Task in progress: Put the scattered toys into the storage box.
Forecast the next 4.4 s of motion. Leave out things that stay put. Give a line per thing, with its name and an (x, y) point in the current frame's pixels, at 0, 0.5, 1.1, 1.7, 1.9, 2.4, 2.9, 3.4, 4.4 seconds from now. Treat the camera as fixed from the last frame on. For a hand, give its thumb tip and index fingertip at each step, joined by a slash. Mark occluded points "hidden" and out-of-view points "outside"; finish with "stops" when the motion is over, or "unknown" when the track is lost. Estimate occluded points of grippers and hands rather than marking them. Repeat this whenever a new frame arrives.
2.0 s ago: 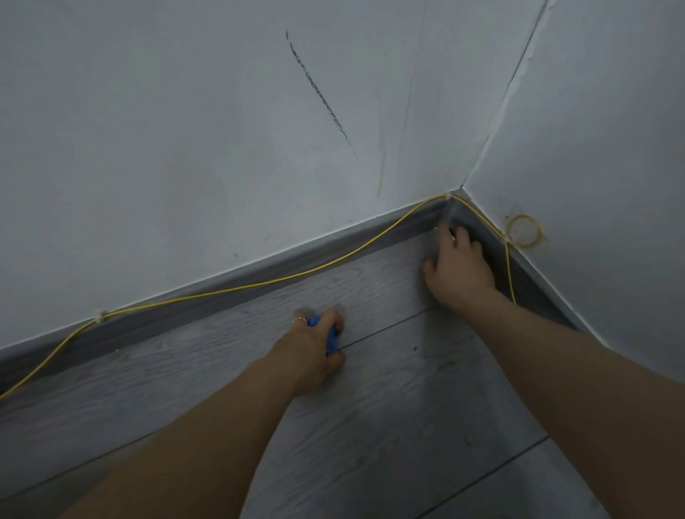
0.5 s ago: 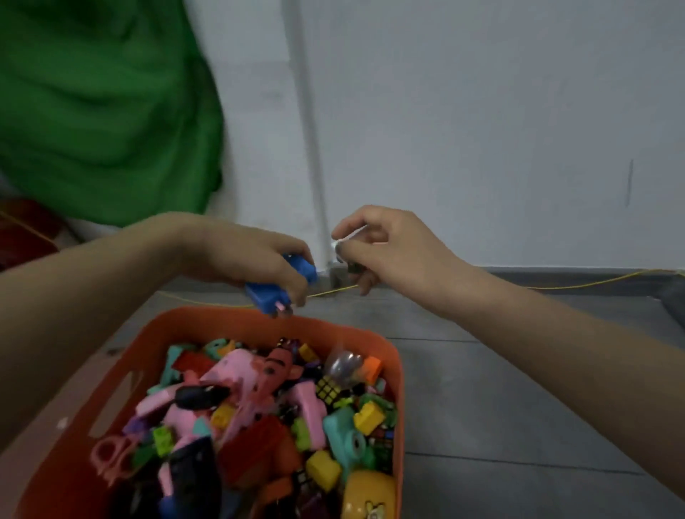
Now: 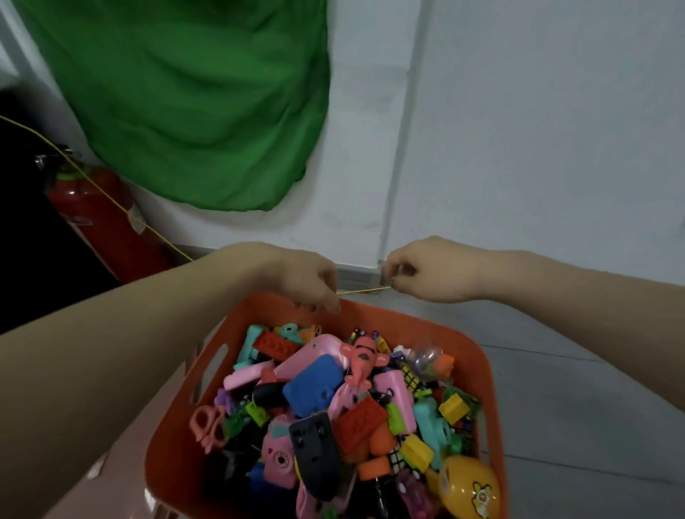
left hand: (339, 306)/(333, 297) (422, 328)/(388, 326) (456, 342)/(437, 341) (488, 335)/(480, 330) (450, 315)/(441, 314) (206, 313)/(206, 327) (185, 378)/(193, 380) (207, 459)/(212, 433) (339, 332)/(342, 313)
right hand: (392, 278)/(386, 283) (486, 278)/(471, 286) (509, 358)/(500, 351) (531, 340)/(533, 350) (462, 311)/(467, 329) (258, 271)/(267, 288) (175, 328)/(213, 343) (254, 290)/(293, 309) (389, 274)/(396, 293)

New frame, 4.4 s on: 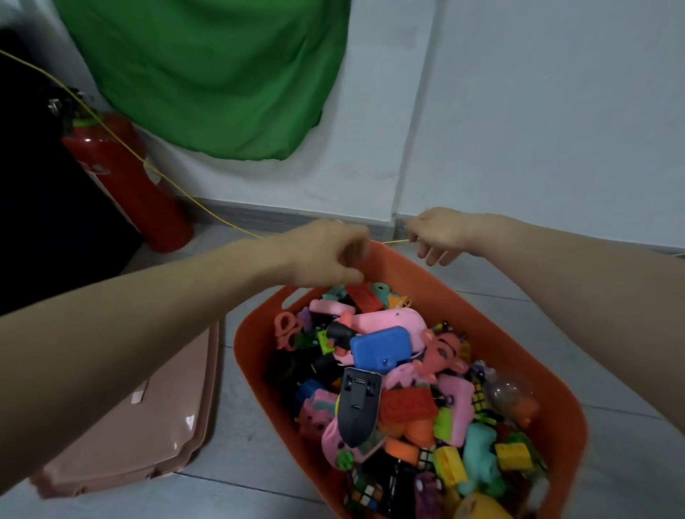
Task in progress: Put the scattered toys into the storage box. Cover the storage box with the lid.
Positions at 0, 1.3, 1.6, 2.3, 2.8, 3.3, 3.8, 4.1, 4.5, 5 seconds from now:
orange storage box: (407, 391) (407, 391) (407, 391) (407, 391) (407, 391) (407, 391) (407, 391) (407, 391) (369, 440) (496, 386)
pink box lid: (139, 407) (139, 407) (128, 371) (101, 326) (115, 140) (365, 263) (417, 331) (390, 331) (391, 329) (549, 296)
left hand: (358, 275)/(360, 257) (187, 340)/(173, 350) (202, 385)/(202, 390) (140, 271)/(128, 276) outside (273, 159)/(243, 149) (313, 236)/(289, 266) (296, 236)/(284, 252) (299, 242)/(289, 256) (434, 223)/(416, 241)
right hand: (406, 222)/(412, 242) (181, 230)/(166, 231) (183, 303)/(193, 293) (150, 203)/(151, 222) (354, 84)/(320, 110) (528, 186)/(495, 211) (573, 317)/(549, 319) (538, 321)/(529, 329) (552, 337)/(539, 324) outside

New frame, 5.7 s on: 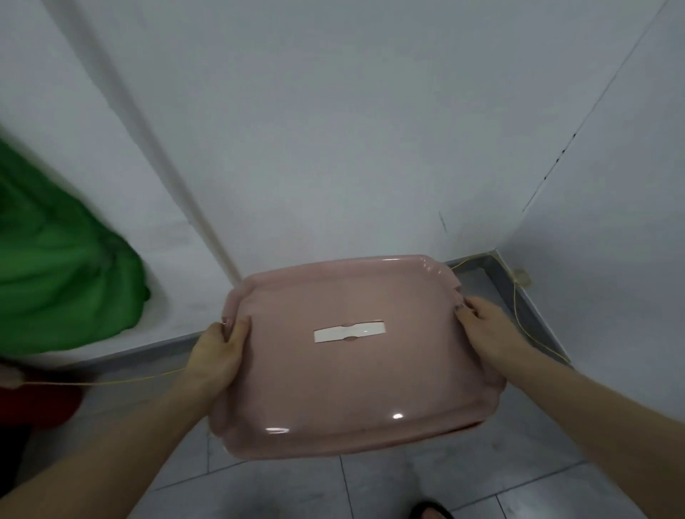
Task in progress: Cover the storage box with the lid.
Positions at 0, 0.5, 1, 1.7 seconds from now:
orange storage box: (428, 437) outside hidden hidden
pink box lid: (353, 351) (465, 277) (477, 272) (476, 288)
left hand: (246, 313)/(239, 337) (329, 246)/(306, 266) (416, 263)/(384, 267) (429, 294)/(395, 286)
right hand: (458, 305)/(451, 310) (608, 196)/(608, 230) (556, 238)/(552, 244) (532, 255)/(535, 255)

